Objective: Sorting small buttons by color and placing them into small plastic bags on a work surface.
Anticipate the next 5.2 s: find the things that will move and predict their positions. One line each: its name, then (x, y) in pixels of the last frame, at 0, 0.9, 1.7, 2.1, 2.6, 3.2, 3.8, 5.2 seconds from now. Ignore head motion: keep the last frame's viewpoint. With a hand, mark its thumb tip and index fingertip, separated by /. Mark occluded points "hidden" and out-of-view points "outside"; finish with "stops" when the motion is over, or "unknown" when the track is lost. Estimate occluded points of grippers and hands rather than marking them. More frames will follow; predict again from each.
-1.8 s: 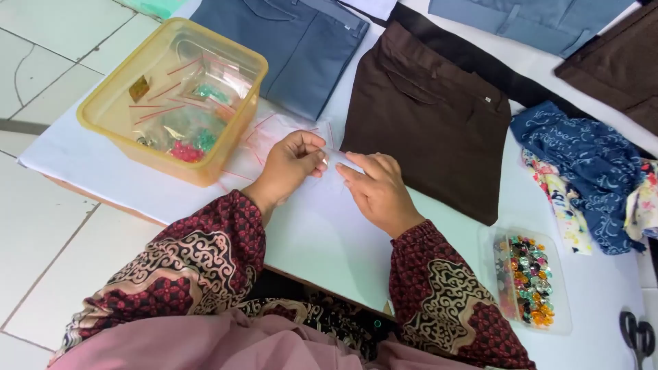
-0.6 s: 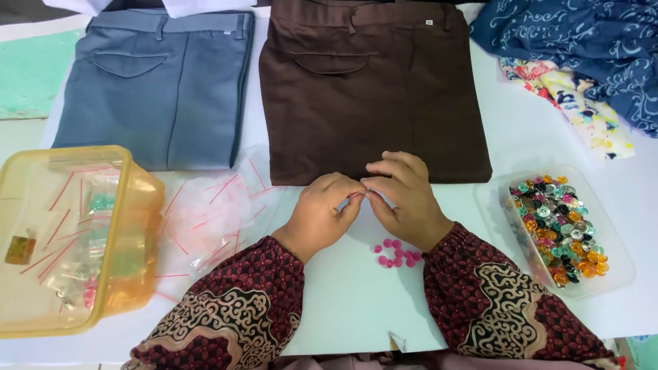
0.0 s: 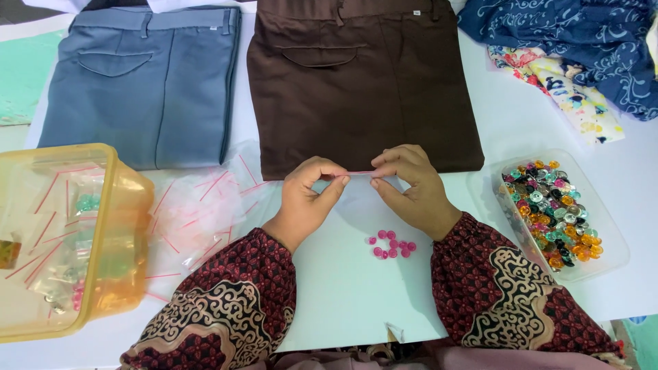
small clear zip bag: (360, 176) (358, 170) (346, 173) (344, 178) (355, 178) (351, 170) (356, 167) (355, 189)
left hand: (346, 174)/(347, 175) (365, 193)/(360, 190) (360, 189)/(359, 191) (362, 192)/(361, 193) (363, 205)/(361, 207) (355, 191)/(358, 197) (334, 169)/(327, 147) (366, 201)/(361, 167)
right hand: (374, 179)/(372, 176) (377, 178)/(376, 178) (367, 193)/(365, 194) (370, 189)/(367, 193) (377, 190)/(381, 193) (369, 182)/(369, 180) (384, 182)/(380, 176) (382, 189)/(370, 194)

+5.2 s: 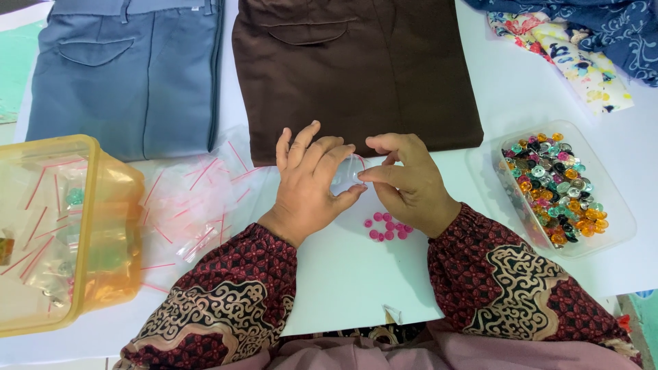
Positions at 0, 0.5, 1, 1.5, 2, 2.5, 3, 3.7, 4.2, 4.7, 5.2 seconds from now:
small clear zip bag: (347, 172) (355, 174) (360, 174) (356, 178) (356, 177) (357, 177) (347, 179) (346, 177) (355, 194) (342, 163) (344, 166)
left hand: (360, 184)/(352, 149) (360, 184)/(363, 154) (361, 184)/(367, 158) (360, 185)/(362, 159) (360, 186)/(361, 159) (363, 188)/(361, 157) (358, 187)/(355, 155) (356, 190)/(353, 154) (380, 213)/(374, 169) (358, 181)/(342, 140) (361, 185)/(346, 145)
right hand: (375, 171)/(362, 177) (360, 179)/(357, 173) (354, 186)/(358, 169) (357, 185)/(357, 169) (359, 185)/(357, 167) (362, 183)/(358, 166) (375, 188)/(370, 188) (382, 219)/(388, 221) (377, 190)/(373, 186) (380, 245)/(372, 233) (369, 229)/(365, 232)

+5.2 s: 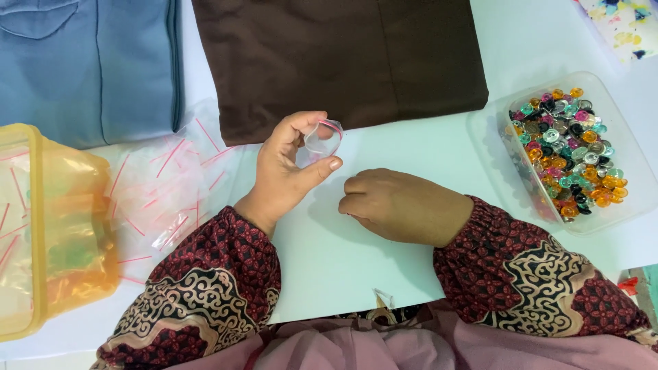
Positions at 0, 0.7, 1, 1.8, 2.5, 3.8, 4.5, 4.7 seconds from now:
small clear zip bag: (321, 141) (333, 166) (299, 129) (312, 137) (316, 148) (339, 176) (301, 134) (313, 140)
bunch of small pink buttons: (370, 213) (370, 213) (370, 213) (370, 213) (370, 213) (370, 213) (370, 213) (400, 217)
left hand: (341, 162)/(322, 116) (354, 183)/(344, 137) (316, 147)/(297, 107) (331, 157)/(314, 109) (336, 165)/(320, 121) (361, 200)/(353, 149) (301, 143)/(299, 108) (325, 151)/(317, 115)
right hand: (355, 208)/(351, 212) (360, 169)/(358, 149) (368, 213)/(370, 199) (372, 202)/(379, 205) (373, 166)/(374, 157) (368, 186)/(372, 181) (410, 231)/(416, 218) (411, 220)/(410, 219)

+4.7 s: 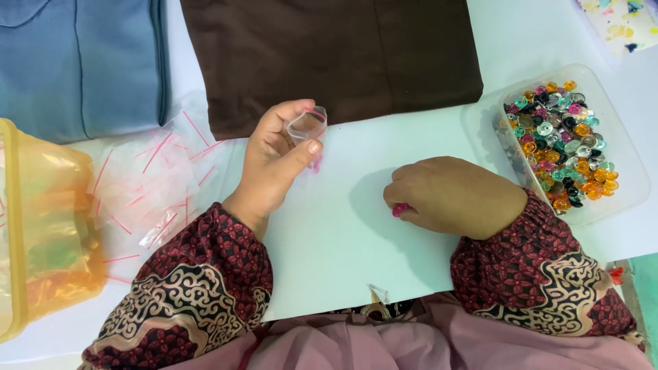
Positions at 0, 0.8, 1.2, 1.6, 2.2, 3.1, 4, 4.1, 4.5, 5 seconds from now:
small clear zip bag: (307, 132) (343, 175) (338, 174) (324, 148) (323, 127) (314, 107) (320, 108) (319, 109) (328, 118) (324, 123)
bunch of small pink buttons: (400, 210) (361, 194) (332, 183) (307, 179) (262, 206) (257, 178) (254, 176) (250, 178) (257, 187) (257, 196)
left hand: (320, 143)/(312, 105) (365, 201)/(359, 152) (363, 200)/(352, 144) (345, 171)/(327, 128) (320, 146)/(314, 120) (313, 151)/(305, 122) (322, 160)/(316, 129) (322, 159)/(315, 128) (322, 156)/(321, 137) (318, 156)/(320, 138)
right hand: (407, 212)/(406, 212) (375, 169)/(373, 157) (396, 163)/(394, 164) (353, 192)/(369, 156) (334, 136)/(328, 142) (321, 155)/(323, 118) (333, 147)/(335, 124) (329, 149)/(331, 122) (326, 152)/(327, 120) (327, 139)/(333, 123)

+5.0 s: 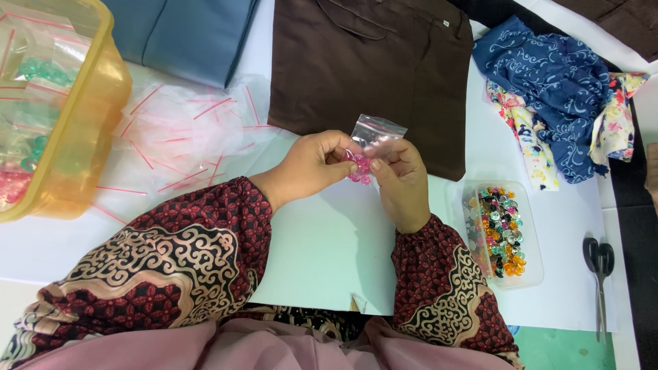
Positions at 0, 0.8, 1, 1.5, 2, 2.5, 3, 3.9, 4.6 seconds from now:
small clear zip bag: (371, 146) (375, 146) (375, 145) (356, 160) (357, 162) (360, 163) (357, 161) (370, 149) (369, 167)
bunch of small pink buttons: (360, 170) (359, 173) (357, 173) (344, 181) (343, 182) (349, 179) (344, 174) (363, 178) (354, 187)
left hand: (356, 168)/(362, 155) (350, 160)/(358, 156) (350, 159)/(357, 154) (354, 152)/(359, 152) (348, 146)/(357, 153) (349, 146)/(354, 149) (348, 145)/(350, 152) (356, 173)/(361, 151) (354, 170)/(360, 164)
right hand: (368, 159)/(378, 149) (368, 165)/(376, 142) (361, 171)/(373, 142) (382, 157)/(379, 149) (388, 155)/(385, 154) (390, 156)/(390, 158) (386, 157)/(384, 159) (370, 167)/(388, 145) (356, 174)/(367, 160)

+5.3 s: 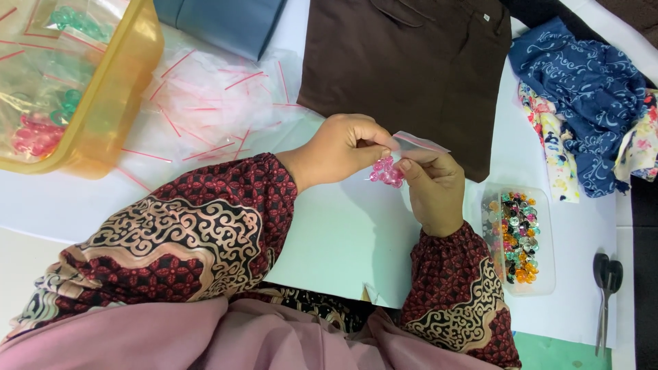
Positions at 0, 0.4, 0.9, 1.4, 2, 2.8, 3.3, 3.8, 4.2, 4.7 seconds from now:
small clear zip bag: (404, 157) (398, 161) (392, 163) (383, 162) (387, 164) (384, 155) (385, 156) (387, 158) stops
left hand: (388, 147)/(397, 145) (382, 151)/(393, 148) (377, 155)/(389, 154) (362, 151)/(376, 148) (379, 159)/(387, 156) (373, 141)/(379, 139) (376, 144)/(386, 136) (377, 144)/(388, 139) (378, 139)/(386, 139) (382, 142)/(390, 143)
right hand: (399, 161)/(402, 153) (402, 159)/(403, 154) (388, 164)/(391, 157) (392, 162)/(388, 156) (388, 168)/(384, 159) (397, 162)/(395, 153) (399, 157)/(399, 152) (410, 153)/(406, 150) (412, 155)/(408, 155) (409, 156)/(407, 159)

